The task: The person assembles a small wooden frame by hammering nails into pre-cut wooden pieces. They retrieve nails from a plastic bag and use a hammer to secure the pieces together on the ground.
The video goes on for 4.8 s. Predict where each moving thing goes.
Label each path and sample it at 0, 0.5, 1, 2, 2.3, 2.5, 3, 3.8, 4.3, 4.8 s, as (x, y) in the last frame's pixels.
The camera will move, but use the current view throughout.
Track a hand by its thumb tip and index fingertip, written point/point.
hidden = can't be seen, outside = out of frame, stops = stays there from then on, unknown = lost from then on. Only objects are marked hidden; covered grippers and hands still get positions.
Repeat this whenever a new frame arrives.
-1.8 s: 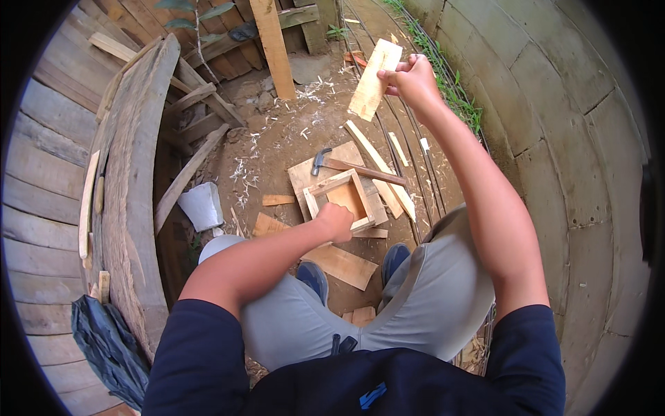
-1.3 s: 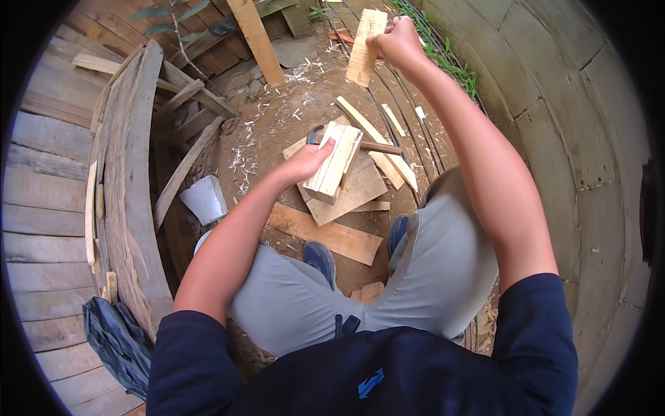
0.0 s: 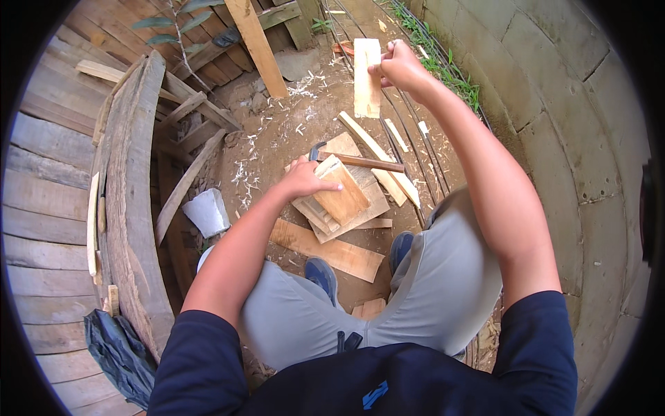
small wooden box frame: (335, 193) (355, 185) (355, 206) (338, 198) stops
short thin wooden slat: (367, 78) (366, 85) (374, 91) (367, 183) (365, 201) (366, 201) (364, 201) (363, 198) (358, 181) (353, 194)
left hand: (340, 185)/(316, 170) (336, 171)/(327, 185) (337, 191)/(312, 176) (346, 205)/(309, 200) (343, 205)/(316, 195) (345, 205)/(318, 195) (345, 206)/(316, 196) (346, 203)/(324, 190) (344, 205)/(327, 197) (333, 210)/(318, 199)
right hand: (372, 64)/(383, 53) (365, 69)/(378, 60) (373, 72)/(382, 63) (362, 164)/(368, 166) (373, 192)/(381, 179) (377, 189)/(386, 174) (372, 192)/(384, 176) (368, 191)/(383, 177) (361, 167)/(373, 159) (369, 209)/(361, 197)

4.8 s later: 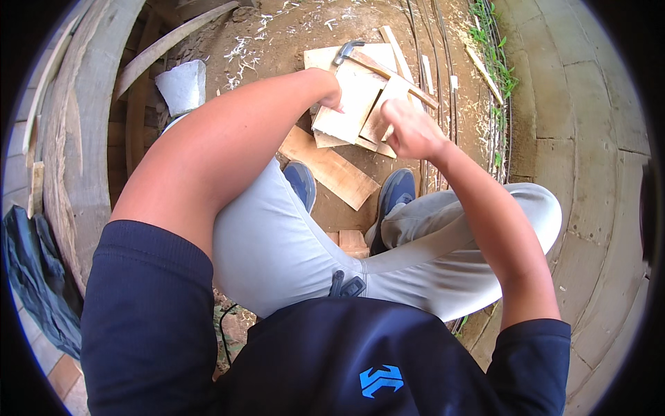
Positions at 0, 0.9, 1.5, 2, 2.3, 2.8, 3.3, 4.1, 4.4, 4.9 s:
short thin wooden slat: (382, 107) (387, 115) (379, 118) (378, 118) (375, 117) (375, 117) (378, 122) (392, 103) (410, 62) (392, 70)
left hand: (344, 117)/(326, 101) (345, 116)/(325, 98) (342, 116)/(322, 98) (348, 117)/(326, 98) (360, 123)/(334, 95) (364, 125)/(331, 94) (337, 132)/(320, 106) (339, 130)/(323, 102) (381, 73)/(368, 53) (377, 62)/(371, 53)
right hand: (393, 130)/(391, 113) (394, 109)/(409, 105) (387, 113)/(412, 105) (384, 111)/(409, 105) (384, 111)/(406, 103) (382, 106)/(407, 100) (371, 106)/(402, 104) (401, 98)/(405, 96) (420, 69)/(419, 64) (408, 60)/(432, 47)

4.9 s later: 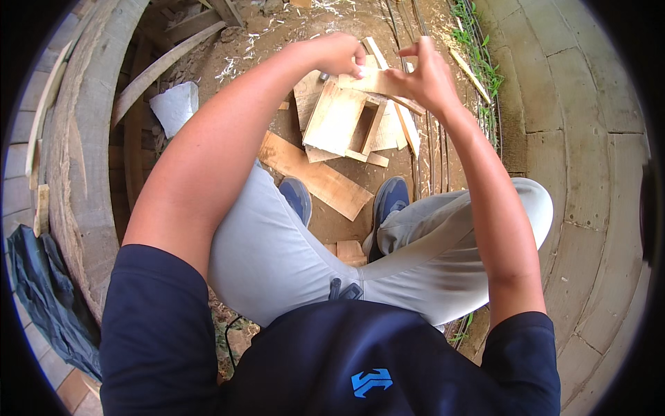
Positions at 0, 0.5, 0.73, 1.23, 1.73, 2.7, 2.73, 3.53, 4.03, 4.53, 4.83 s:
short thin wooden slat: (374, 81) (372, 127) (368, 130) stops
left hand: (359, 75)/(353, 66) (344, 86)/(326, 67) (340, 112)/(316, 87) (336, 127)/(322, 104) (338, 126)/(324, 104) (355, 134)/(314, 90) stops
right hand: (389, 70)/(411, 54) (385, 122)/(390, 123) (379, 128)/(395, 123) (378, 126)/(397, 117) (377, 127)/(398, 118) (381, 117)/(380, 120) (382, 116)/(380, 120) (373, 115)/(392, 104) (371, 113)/(389, 107) (383, 108)/(391, 95) (372, 100)/(381, 92)

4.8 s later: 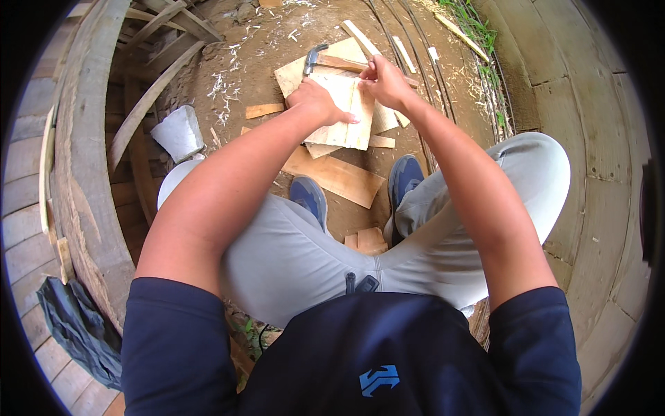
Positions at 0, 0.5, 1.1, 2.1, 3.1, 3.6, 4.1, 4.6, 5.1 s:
small wooden box frame: (337, 107) (337, 110) (338, 111) (329, 109) (325, 110) (309, 114) (316, 69) (328, 8) (276, 69)
short thin wooden slat: (362, 113) (360, 116) (361, 116) (356, 114) (350, 113) (333, 116) (318, 87) (385, 51) (345, 91)
left hand: (356, 122)/(304, 88) (354, 124)/(305, 86) (354, 123)/(303, 84) (352, 124)/(300, 86) (337, 124)/(288, 84) (290, 116)/(278, 96) (261, 54)/(273, 55) outside outside
right hand: (363, 83)/(370, 73) (363, 83)/(371, 72) (362, 84)/(369, 72) (348, 108)/(381, 104) (343, 100)/(376, 84) (320, 106)/(362, 75) (314, 84)/(358, 37) (400, 149)/(448, 165) (375, 167)/(417, 178)

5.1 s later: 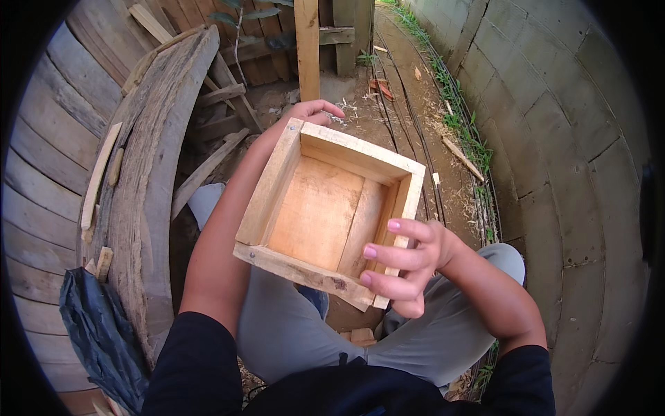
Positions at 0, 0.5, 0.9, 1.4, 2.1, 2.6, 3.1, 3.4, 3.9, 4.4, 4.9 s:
small wooden box frame: (328, 212) (356, 149) (357, 189) (350, 229) stops
short thin wooden slat: (363, 229) (381, 189) (382, 199) (372, 236) stops
left hand: (330, 119)/(339, 115) (301, 108)/(311, 120) (362, 162)/(344, 164) (361, 237)/(323, 214) (370, 236)/(324, 218) (370, 239)/(324, 220) (368, 238)/(322, 218) (369, 239)/(323, 217) (353, 216)/(319, 206) (346, 193)/(352, 199) (362, 190)/(362, 186)
right hand: (374, 279)/(397, 287) (371, 185)/(426, 158) (380, 188)/(412, 173) (367, 228)/(393, 211) (367, 226)/(382, 199) (367, 225)/(380, 201) (368, 225)/(383, 197) (379, 157)/(393, 158) (408, 143)/(409, 147) (389, 194)/(386, 191) (389, 209)/(390, 202)

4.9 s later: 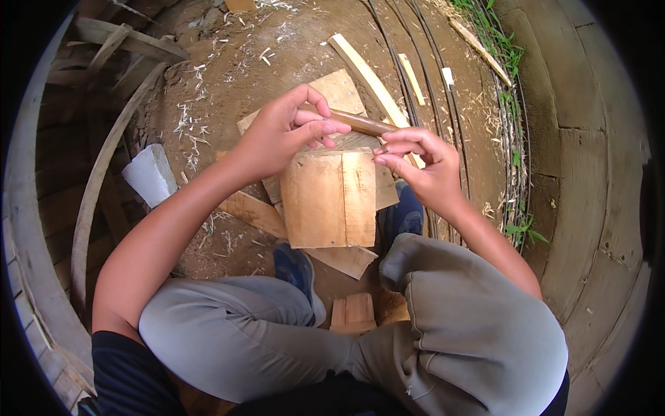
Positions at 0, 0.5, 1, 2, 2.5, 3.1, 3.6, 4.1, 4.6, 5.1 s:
claw hammer with wooden handle: (357, 124) (357, 124) (357, 124) (357, 124) (357, 124) (336, 114) (363, 76) (382, 89) (385, 101) (388, 109)
small metal nail: (346, 131) (316, 131) (314, 128) (337, 159) (342, 155) (348, 191) (345, 150) (355, 152) stops
left hand: (328, 127)/(329, 116) (313, 122)/(311, 114) (312, 120)/(311, 102) (331, 160)/(337, 137) (339, 160)/(341, 142) (344, 193)/(351, 181) (336, 150)/(336, 140) (347, 154)/(347, 145) stops
right hand: (385, 156)/(385, 141) (383, 141)/(377, 126) (347, 99)/(341, 92) (401, 155)/(402, 151) (444, 157)/(452, 145) (382, 136)/(372, 103) (367, 161)/(381, 144) (356, 181)/(380, 138) (351, 188)/(380, 164) (349, 191)/(380, 166)

